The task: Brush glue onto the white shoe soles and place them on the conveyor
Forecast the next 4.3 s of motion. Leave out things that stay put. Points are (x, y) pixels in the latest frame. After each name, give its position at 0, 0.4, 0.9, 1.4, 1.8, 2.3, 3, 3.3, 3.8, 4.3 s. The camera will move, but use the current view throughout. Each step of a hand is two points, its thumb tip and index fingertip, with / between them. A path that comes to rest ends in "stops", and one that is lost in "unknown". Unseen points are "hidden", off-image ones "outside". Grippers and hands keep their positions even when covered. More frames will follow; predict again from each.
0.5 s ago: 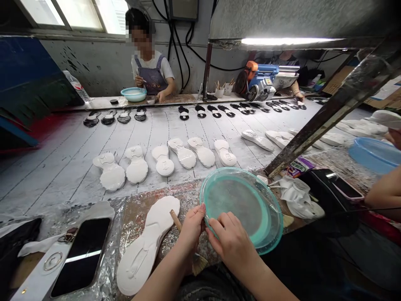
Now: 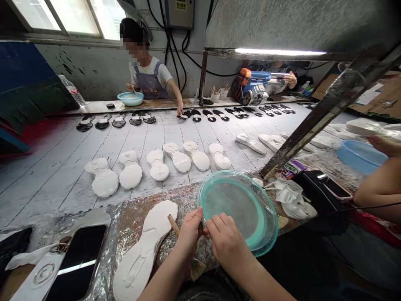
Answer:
right hand: (210, 227)/(207, 234) (209, 227)/(206, 232) (213, 231)/(208, 233) (213, 235)/(209, 237) (213, 232)/(210, 235) (228, 251)/(223, 253) (215, 237)/(210, 238) (215, 236)/(210, 237) (225, 236)/(225, 244) (219, 234)/(218, 239)

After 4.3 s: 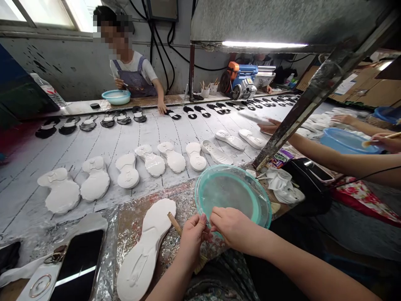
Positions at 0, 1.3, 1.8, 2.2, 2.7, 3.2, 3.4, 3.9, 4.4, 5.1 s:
white smooth-edged shoe sole: (127, 170) (127, 170) (127, 170) (109, 173) (110, 173) (121, 246) stops
left hand: (208, 215)/(207, 227) (205, 211)/(202, 224) (197, 210)/(196, 221) (135, 177)/(129, 172) (118, 180)/(110, 177) (117, 273)/(118, 254) (124, 272)/(124, 256) (163, 232)/(163, 226) (202, 211)/(203, 218) (202, 212)/(203, 219)
right hand: (218, 226)/(218, 231) (215, 234)/(212, 227) (217, 231)/(214, 231) (219, 231)/(218, 236) (220, 230)/(218, 233) (219, 229)/(218, 232) (219, 232)/(218, 234) (217, 219)/(212, 221) (206, 210)/(208, 219) (210, 207)/(213, 217)

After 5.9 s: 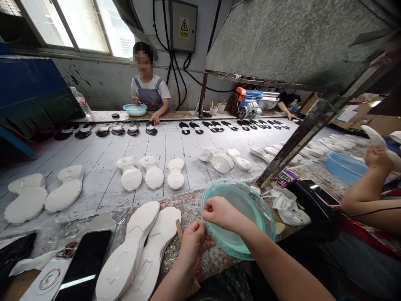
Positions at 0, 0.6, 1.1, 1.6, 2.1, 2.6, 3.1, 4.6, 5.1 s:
left hand: (209, 221)/(207, 229) (209, 225)/(208, 231) (209, 226)/(207, 231) (210, 226)/(206, 231) (211, 226)/(206, 230) (210, 224)/(206, 229) (211, 225)/(206, 230) (216, 230)/(213, 236) (215, 228)/(212, 235)
right hand: (208, 216)/(211, 222) (213, 228)/(220, 233) (212, 230)/(205, 231) (216, 232)/(208, 234) (218, 235)/(210, 237) (229, 245)/(217, 243) (234, 248)/(221, 246) (226, 247)/(219, 246) (223, 252)/(222, 249)

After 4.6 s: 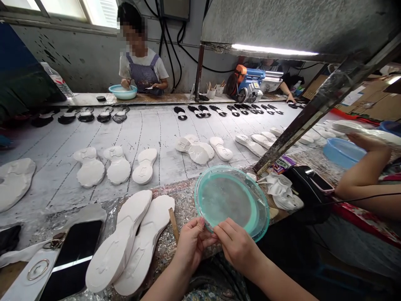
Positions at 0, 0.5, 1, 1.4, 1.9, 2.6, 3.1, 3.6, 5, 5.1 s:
left hand: (209, 219)/(206, 224) (207, 218)/(205, 223) (207, 219)/(204, 224) (208, 219)/(205, 223) (208, 218)/(206, 221) (207, 218)/(205, 223) (207, 217)/(206, 221) (207, 218)/(206, 222) (209, 223)/(206, 234) (209, 223)/(206, 234)
right hand: (219, 234)/(212, 234) (216, 239)/(214, 236) (211, 235)/(214, 237) (211, 237)/(213, 234) (219, 233)/(213, 231) (226, 241)/(226, 239) (223, 237)/(222, 240) (221, 248)/(219, 256) (216, 226)/(218, 234) (215, 226)/(218, 233)

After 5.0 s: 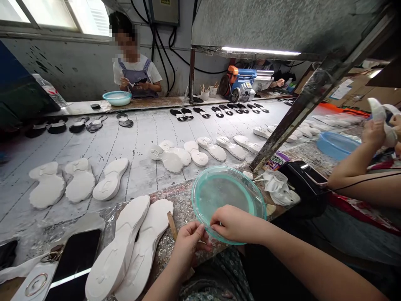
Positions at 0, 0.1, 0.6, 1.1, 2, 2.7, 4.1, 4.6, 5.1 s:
white smooth-edged shoe sole: (111, 178) (111, 178) (111, 178) (111, 178) (111, 178) (111, 178) (72, 189) (39, 220) outside
left hand: (208, 224)/(207, 235) (208, 224)/(206, 235) (208, 224)/(207, 235) (209, 225)/(207, 234) (208, 225)/(207, 235) (206, 222)/(204, 234) (108, 176)/(102, 175) unknown
right hand: (216, 226)/(218, 235) (215, 227)/(218, 234) (213, 223)/(218, 227) (211, 223)/(218, 227) (211, 216)/(215, 218) (207, 210)/(216, 217) (212, 215)/(211, 220) (211, 212)/(207, 215) (210, 205)/(205, 209)

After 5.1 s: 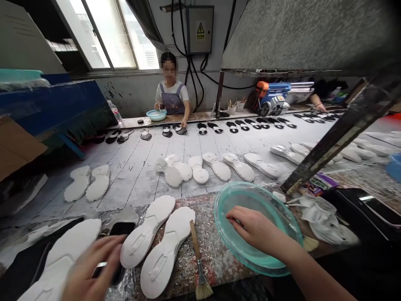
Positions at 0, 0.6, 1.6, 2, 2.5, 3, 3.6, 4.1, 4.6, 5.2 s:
right hand: (232, 219)/(227, 222) (232, 227)/(226, 230) (224, 222)/(231, 231) (208, 221)/(216, 222) (219, 227)/(227, 232) (225, 226)/(230, 231) (229, 232)/(228, 233) (238, 243)/(236, 247) (235, 242)/(235, 243) (240, 246)/(245, 250)

